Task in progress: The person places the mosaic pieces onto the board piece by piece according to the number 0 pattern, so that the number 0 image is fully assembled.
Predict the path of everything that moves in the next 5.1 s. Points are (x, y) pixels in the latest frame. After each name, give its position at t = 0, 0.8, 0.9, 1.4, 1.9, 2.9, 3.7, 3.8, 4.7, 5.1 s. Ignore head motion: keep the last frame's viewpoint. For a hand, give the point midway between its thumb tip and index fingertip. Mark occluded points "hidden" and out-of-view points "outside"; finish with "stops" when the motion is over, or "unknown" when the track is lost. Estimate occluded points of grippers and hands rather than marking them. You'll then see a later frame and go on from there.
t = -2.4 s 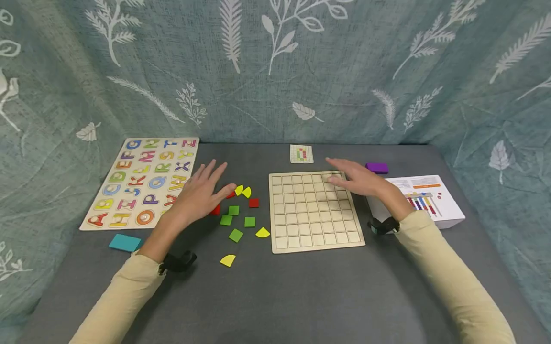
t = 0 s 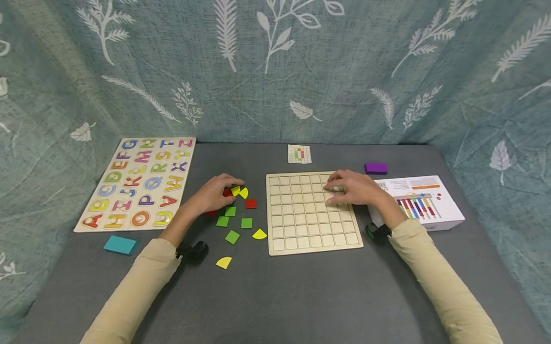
yellow quarter-circle tile: (236, 191) (236, 191) (236, 190) (239, 187) (248, 183) hidden (297, 185) (298, 185) (296, 188) (295, 190)
left hand: (230, 190) (230, 191) (231, 191) (233, 191) (243, 184) (264, 189) (290, 188) (293, 188) (291, 191) (285, 194)

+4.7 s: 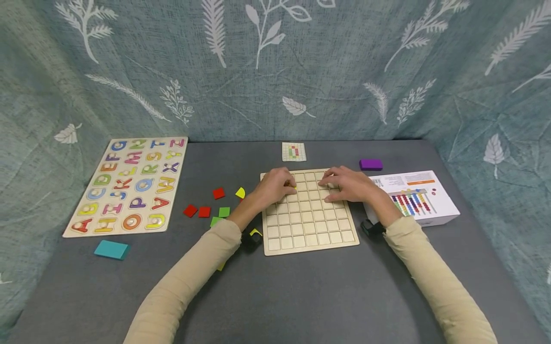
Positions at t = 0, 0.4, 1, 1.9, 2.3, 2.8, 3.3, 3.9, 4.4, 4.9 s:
yellow quarter-circle tile: (240, 193) (240, 193) (240, 193) (240, 193) (240, 193) (240, 193) (242, 194) (278, 181) (312, 186) (310, 185)
left hand: (285, 190) (279, 192) (222, 201) (217, 194) (214, 194) (219, 192) (235, 197) (269, 183) (303, 188) (295, 190)

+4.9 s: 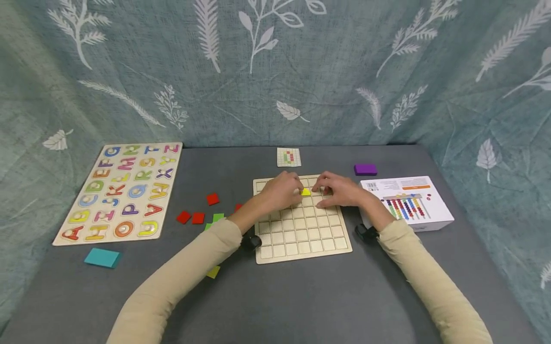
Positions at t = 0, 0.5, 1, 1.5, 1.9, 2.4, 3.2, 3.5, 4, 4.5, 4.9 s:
left hand: (290, 195) (222, 194) (201, 192) (204, 193) (207, 195) stops

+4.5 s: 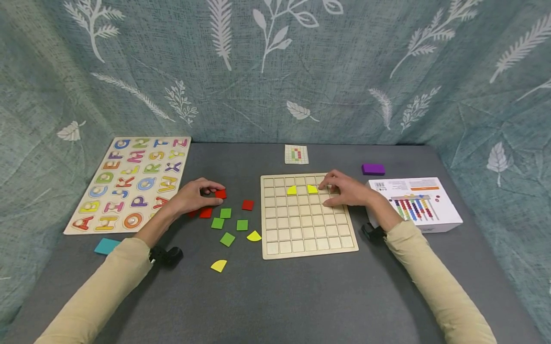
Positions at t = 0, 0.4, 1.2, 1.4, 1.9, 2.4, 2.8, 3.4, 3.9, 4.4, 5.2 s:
red square tile: (220, 194) (220, 194) (220, 194) (220, 194) (220, 194) (220, 194) (220, 194) (222, 195) (222, 195) (256, 186) (303, 190)
left hand: (215, 194) (215, 194) (215, 195) (215, 195) (215, 195) (216, 194) (216, 194) (216, 195) (215, 195) (248, 186) (295, 193)

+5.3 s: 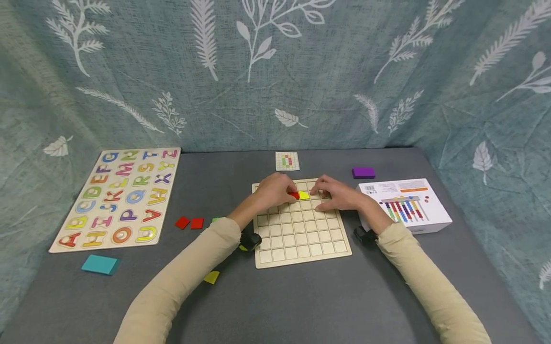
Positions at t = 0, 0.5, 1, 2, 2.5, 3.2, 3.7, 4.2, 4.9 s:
red square tile: (182, 223) (182, 223) (182, 223) (182, 223) (182, 223) (182, 223) (182, 223) (183, 222) (197, 215)
left hand: (286, 199) (275, 201) (183, 222) (178, 218) (179, 218) (179, 221) (180, 222) (181, 222) (193, 217)

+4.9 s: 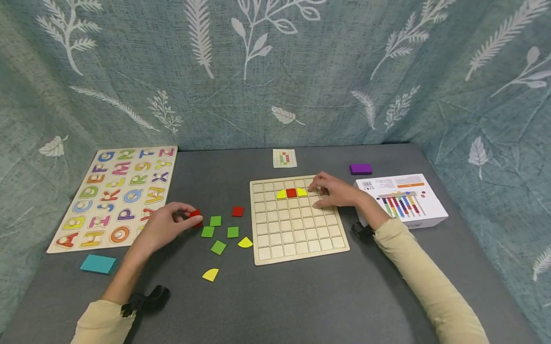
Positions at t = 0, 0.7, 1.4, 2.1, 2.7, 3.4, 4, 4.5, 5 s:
red square tile: (195, 214) (305, 203) stops
left hand: (191, 216) (297, 207) (297, 203) (290, 207) (191, 220) (183, 219) (184, 215) (190, 219) (191, 219)

